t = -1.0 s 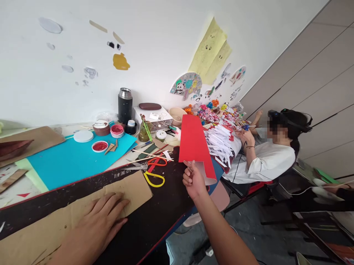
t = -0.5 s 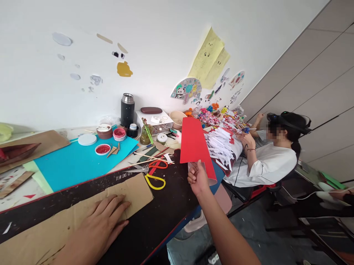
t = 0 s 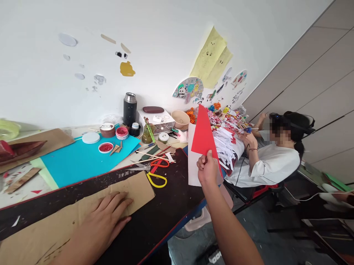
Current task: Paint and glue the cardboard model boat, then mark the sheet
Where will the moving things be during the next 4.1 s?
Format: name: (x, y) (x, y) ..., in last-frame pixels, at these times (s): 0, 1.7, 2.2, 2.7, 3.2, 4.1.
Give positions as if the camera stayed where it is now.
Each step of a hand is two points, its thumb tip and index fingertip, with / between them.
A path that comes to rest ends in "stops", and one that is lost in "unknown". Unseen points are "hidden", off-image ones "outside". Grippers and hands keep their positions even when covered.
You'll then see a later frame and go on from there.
red corrugated sheet with white back: (202, 144) hidden outside (1, 217) (54, 192) (70, 171)

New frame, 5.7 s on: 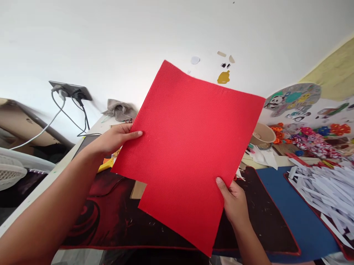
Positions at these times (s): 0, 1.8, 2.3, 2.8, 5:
red corrugated sheet with white back: (188, 151) (160, 205) (161, 209) (164, 206) (232, 140)
left hand: (146, 132)/(149, 132) (157, 151)/(154, 154) unknown
right hand: (217, 177)/(211, 176) (248, 227)/(231, 205) (267, 226)/(245, 209) (264, 225)/(245, 209) (243, 186)/(244, 185)

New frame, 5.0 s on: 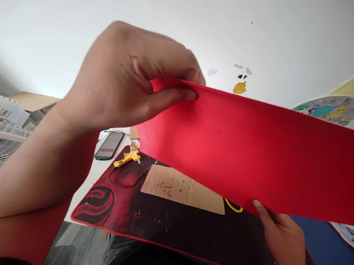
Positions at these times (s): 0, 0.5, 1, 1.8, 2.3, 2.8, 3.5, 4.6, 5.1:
red corrugated sheet with white back: (243, 147) (209, 184) (185, 210) (177, 201) (173, 199) (175, 199) (165, 194) (158, 191) (157, 192)

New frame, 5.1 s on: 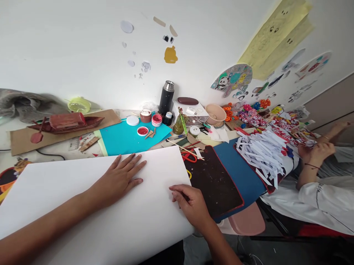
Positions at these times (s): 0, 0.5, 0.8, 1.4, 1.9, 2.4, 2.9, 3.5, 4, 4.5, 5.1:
red corrugated sheet with white back: (97, 210) (95, 216) (91, 221) (91, 221) (91, 221) (91, 221) (93, 213) (93, 215) (96, 207) stops
scissors with red and yellow handles: (186, 160) (186, 160) (186, 160) (186, 160) (186, 160) (186, 160) (186, 160) (181, 156) (180, 156) (186, 158) (188, 154)
left hand: (140, 179)/(146, 162) (133, 194)/(140, 171) (132, 198)/(137, 174) (135, 205)/(141, 179) (126, 205)/(135, 180) (150, 184)/(155, 166) (155, 177)/(158, 163) (150, 182)/(154, 167) stops
right hand: (173, 191)/(168, 190) (161, 190)/(155, 189) (158, 190)/(153, 190) (156, 194)/(150, 194) (160, 183)/(154, 183) (161, 182)/(156, 182) (163, 181)/(158, 182) (181, 167)/(177, 167) (181, 177)/(181, 173) (190, 178)/(191, 180) (192, 172)/(192, 175)

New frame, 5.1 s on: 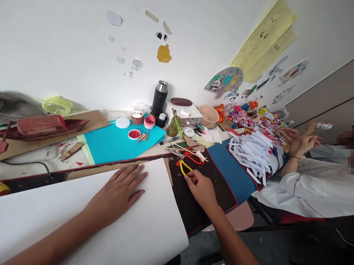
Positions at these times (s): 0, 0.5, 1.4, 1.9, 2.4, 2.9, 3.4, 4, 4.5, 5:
red pencil: hidden hidden hidden (201, 152) (191, 169) (187, 167) (184, 169) (187, 171) stops
left hand: (144, 191)/(148, 173) (144, 191)/(149, 173) (144, 191)/(148, 173) (144, 190)/(148, 173) (144, 190)/(148, 173) (144, 189)/(148, 173) (140, 195)/(147, 177) (138, 198)/(146, 179) (145, 191)/(146, 180) (154, 183)/(157, 173)
right hand: (187, 175)/(187, 178) (195, 150)/(193, 148) (196, 152)/(199, 148) (204, 160)/(205, 160) (182, 170)/(184, 170) (179, 158)/(174, 158) (177, 161)/(172, 161) (180, 161)/(174, 161) (183, 161)/(173, 161) (187, 161)/(172, 167)

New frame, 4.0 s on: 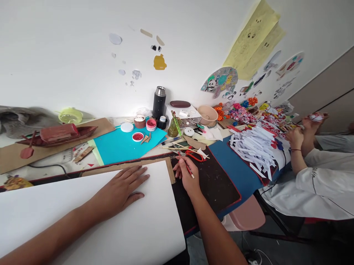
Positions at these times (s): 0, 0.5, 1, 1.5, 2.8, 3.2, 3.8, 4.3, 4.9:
red pencil: (188, 166) (189, 168) (189, 167) (188, 167) (189, 166) (189, 166) (188, 167) (187, 171) (195, 169)
left hand: (143, 194)/(150, 177) (149, 188)/(150, 179) (158, 181)/(160, 172) (156, 183)/(160, 172) (154, 185)/(155, 174) stops
right hand: (180, 157)/(175, 158) (183, 157)/(174, 159) (186, 157)/(174, 165) (181, 158)/(174, 165) (182, 157)/(174, 165) (182, 157)/(175, 165) (180, 158)/(174, 166) (176, 162)/(173, 167) (185, 159)/(181, 167)

